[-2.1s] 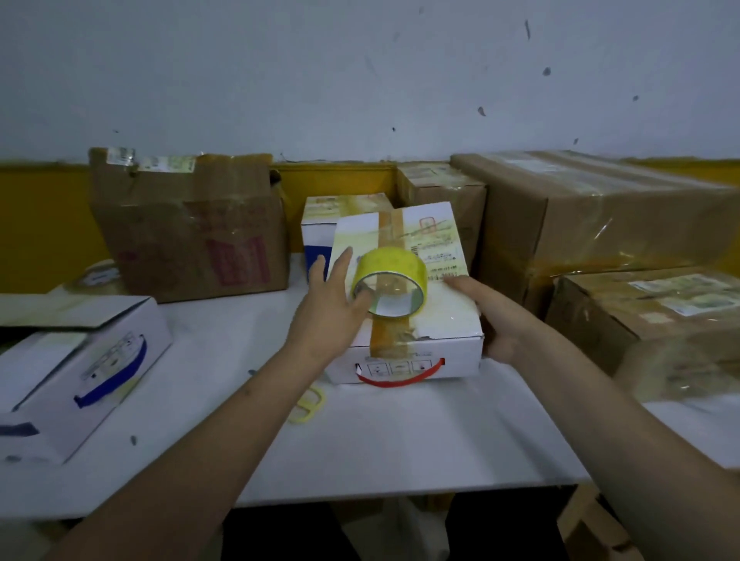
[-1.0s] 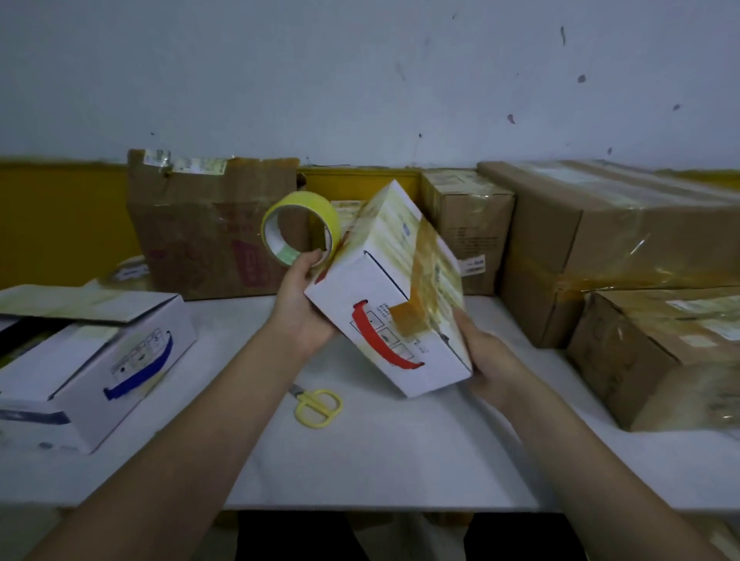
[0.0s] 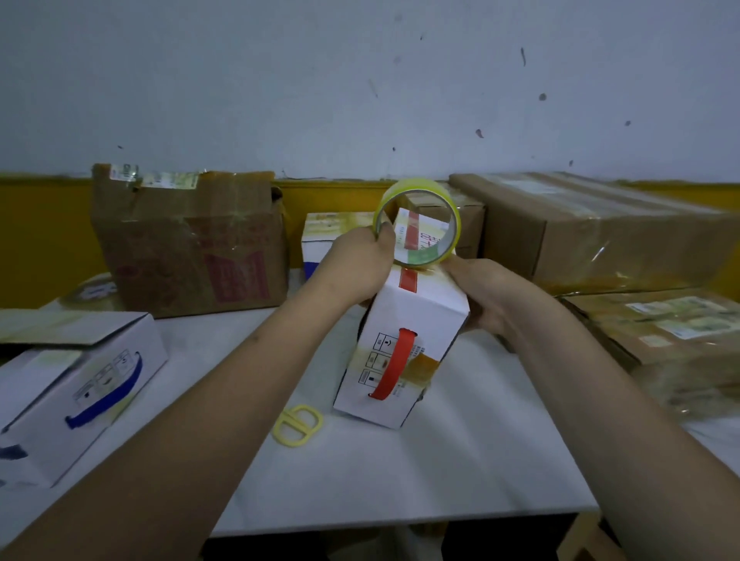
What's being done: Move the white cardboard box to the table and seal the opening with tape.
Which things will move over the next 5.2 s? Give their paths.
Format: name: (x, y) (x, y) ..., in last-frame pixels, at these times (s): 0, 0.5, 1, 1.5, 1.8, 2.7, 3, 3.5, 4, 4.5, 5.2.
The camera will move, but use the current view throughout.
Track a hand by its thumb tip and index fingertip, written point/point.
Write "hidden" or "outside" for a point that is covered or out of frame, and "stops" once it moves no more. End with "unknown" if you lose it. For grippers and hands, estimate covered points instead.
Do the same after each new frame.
white box with red handle: (402, 322) (366, 331) (355, 332) (353, 329) (353, 332) (369, 326) (371, 328) (377, 327) (377, 327) (377, 327) (370, 345)
yellow tape roll: (417, 222) (326, 303) (321, 300) (294, 279) (290, 278) (293, 269) (294, 269) (289, 266) (282, 291) (277, 301) (277, 301)
yellow-handled scissors: (289, 421) (289, 421) (289, 421) (289, 421) (289, 421) (289, 421) (289, 421) (289, 421) (289, 421) (289, 421) (347, 309)
left hand: (387, 218)/(389, 263) (312, 287)/(328, 280) (324, 290)/(339, 274) (287, 278)/(292, 283) (289, 279)/(289, 282) (310, 288)/(313, 300) (311, 293)/(317, 296) (276, 263)/(290, 261) (291, 302)/(287, 307) (256, 333)/(261, 328) (293, 341)/(294, 303)
right hand: (431, 250)/(419, 279) (433, 302)/(426, 334) (394, 303)/(410, 292) (398, 305)/(404, 298) (367, 290)/(368, 273) (289, 252)/(279, 264) (296, 262)/(282, 269) (307, 263)/(294, 273) (294, 307)/(293, 282) (268, 375)/(277, 376) (362, 308)/(360, 310)

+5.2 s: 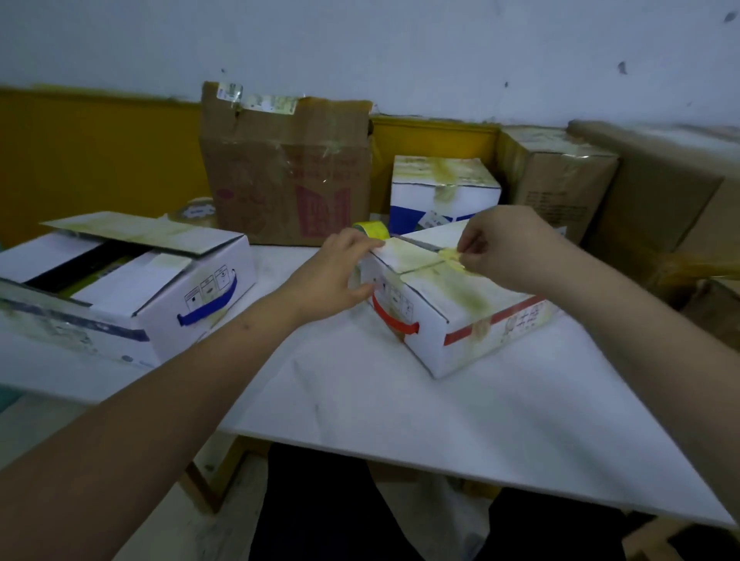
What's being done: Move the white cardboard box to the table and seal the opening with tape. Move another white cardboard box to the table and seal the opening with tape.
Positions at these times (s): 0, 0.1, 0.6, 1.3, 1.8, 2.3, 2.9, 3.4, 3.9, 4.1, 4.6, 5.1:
white box with red handle: (457, 298) (469, 296) (416, 297) (445, 283) stops
yellow tape roll: (370, 235) (370, 235) (370, 235) (354, 331) (345, 343) (340, 338) (323, 341) (294, 348) (215, 392) (156, 442) (193, 467) (202, 463)
yellow-handled scissors: (446, 254) (456, 267) (490, 240) (434, 214) (417, 265) (398, 348) (385, 359) (360, 364) (368, 371) stops
left hand: (377, 282)/(382, 243) (392, 292)/(404, 252) (371, 313)/(369, 282) (381, 292)/(384, 310) (381, 304)/(379, 329) (368, 303)/(374, 329) (351, 303)/(355, 321) (308, 315)/(322, 314) (231, 357)/(245, 346) (182, 384)/(175, 377) (185, 397)/(160, 363) (204, 375)/(179, 351)
right hand: (462, 256)/(458, 258) (470, 267)/(472, 270) (496, 253)/(505, 262) (424, 199)/(404, 252) (410, 236)/(407, 314) (385, 327)/(401, 395) (381, 358)/(390, 391) (384, 368)/(377, 359) (249, 330)/(249, 338) (200, 358)/(206, 364) (206, 381)/(220, 384) (216, 364)/(257, 338)

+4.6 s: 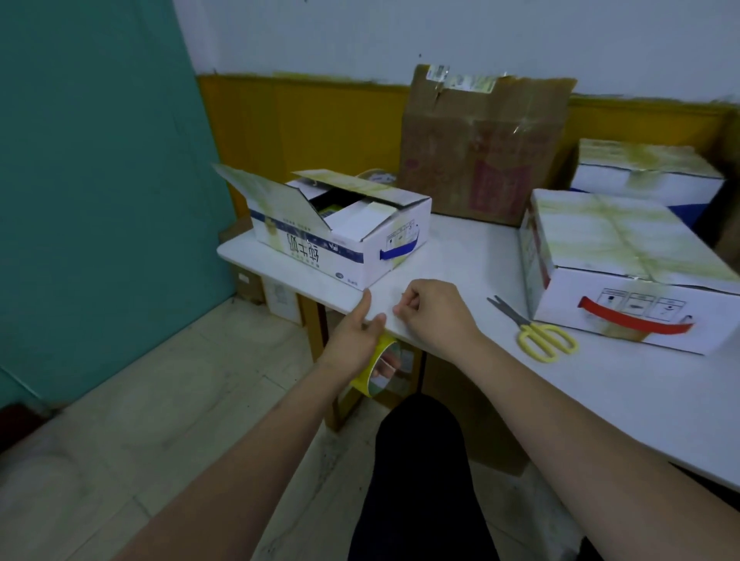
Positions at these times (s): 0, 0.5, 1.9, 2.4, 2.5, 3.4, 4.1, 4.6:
white box with blue handle: (341, 229) (341, 229) (378, 237) (401, 241) (404, 239) (414, 242) (424, 233) (417, 236)
left hand: (381, 310)/(362, 284) (394, 299)/(373, 280) (395, 235)/(389, 233) (435, 223)/(438, 206) (441, 225)/(441, 209) (451, 257)/(465, 215) (483, 204)/(471, 194) (338, 179)/(340, 204)
right hand: (395, 304)/(405, 309) (402, 294)/(434, 282) (442, 219)/(456, 224) (498, 251)/(493, 256) (485, 233)/(484, 240) (472, 218)/(487, 224) (488, 200)/(489, 189) (463, 200)/(474, 161)

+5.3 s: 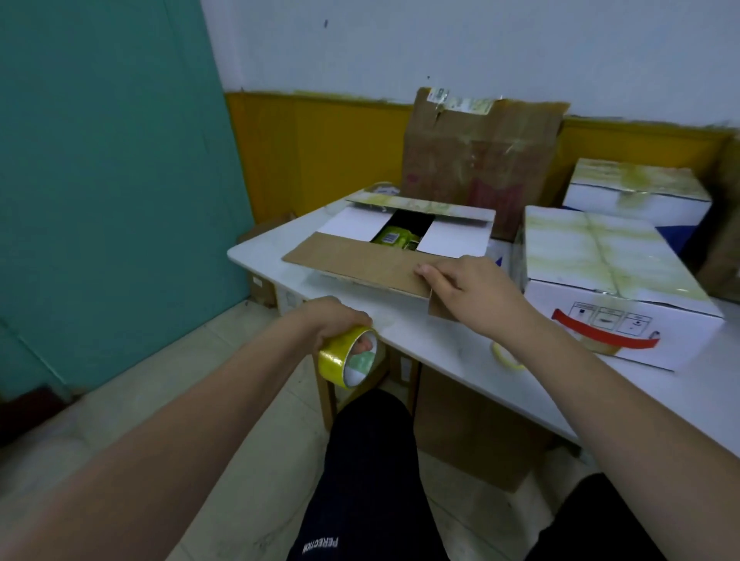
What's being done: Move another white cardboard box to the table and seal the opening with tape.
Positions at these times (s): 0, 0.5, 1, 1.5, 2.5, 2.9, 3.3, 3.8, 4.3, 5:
white box with blue handle: (405, 254) (419, 245) (409, 245) (409, 245) (409, 245) (409, 245) (405, 252) (412, 249) (414, 249) (409, 243)
yellow tape roll: (348, 356) (371, 288) (416, 280) (423, 297) (425, 336) (425, 336) (420, 343) (419, 352) (419, 352) (423, 331)
left hand: (369, 323)/(365, 337) (410, 236)/(413, 252) (438, 224)/(441, 240) (433, 258)/(428, 241) (437, 286)/(417, 282) (435, 286)/(416, 282) (434, 300)/(433, 321) (449, 310)/(459, 326) (445, 310)/(454, 320) (451, 314)/(444, 297)
right hand: (426, 263)/(436, 295) (430, 222)/(420, 276) (449, 210)/(420, 235) (434, 232)/(427, 253) (430, 249)/(438, 252) (440, 244)/(438, 248) (426, 260)/(430, 261) (428, 258)/(430, 262) (463, 266)/(457, 291) (431, 267)/(437, 268)

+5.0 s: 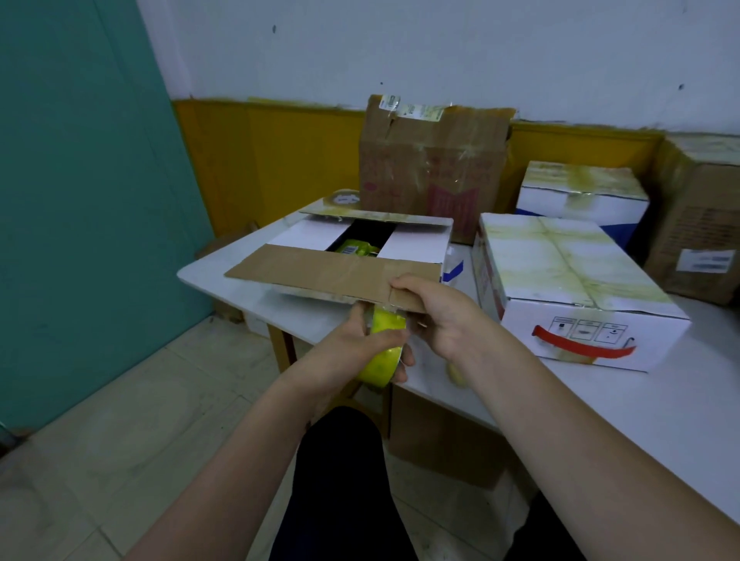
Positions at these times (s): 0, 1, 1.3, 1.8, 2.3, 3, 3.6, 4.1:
white box with blue handle: (361, 260) (366, 237) (366, 239) (364, 248) (366, 242) stops
yellow tape roll: (383, 349) (424, 248) (419, 271) (414, 298) (412, 299) (413, 302) stops
yellow-handled scissors: (456, 368) (456, 368) (456, 368) (456, 368) (456, 368) (483, 322) (464, 253) (451, 262)
left hand: (409, 331)/(402, 312) (432, 228)/(424, 237) (422, 241)/(435, 267) (413, 268)/(428, 285) (418, 269)/(423, 286) (417, 270)/(432, 278) (414, 270)/(419, 281) (410, 271)/(413, 283)
right hand: (388, 282)/(395, 281) (407, 210)/(422, 232) (410, 196)/(419, 214) (413, 225)/(418, 219) (454, 272)/(462, 277) (472, 333)/(497, 339) (456, 249)/(489, 289) (450, 260)/(470, 288)

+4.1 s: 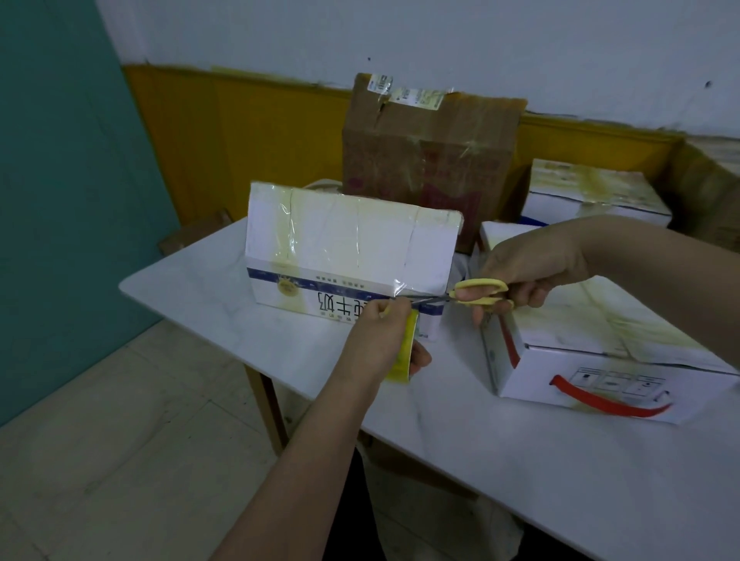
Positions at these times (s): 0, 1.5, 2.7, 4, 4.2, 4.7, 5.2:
white box with blue handle: (350, 259) (350, 259) (350, 259) (354, 269) (353, 271) (352, 274) (351, 281)
yellow tape roll: (401, 344) (408, 383) (276, 427) (281, 417) stops
yellow-handled scissors: (458, 296) (531, 290) stops
left hand: (404, 300)/(407, 312) (414, 345)/(427, 330) (287, 355)/(256, 323) (381, 273)/(397, 258) (385, 228)/(390, 201) (351, 224)/(326, 202) (327, 232)/(297, 222)
right hand: (457, 297)/(479, 327) (545, 262)/(568, 284) (287, 349)/(313, 348) (385, 304)/(400, 289) (384, 293)/(392, 285) (417, 259)/(414, 238) (384, 270)/(411, 246)

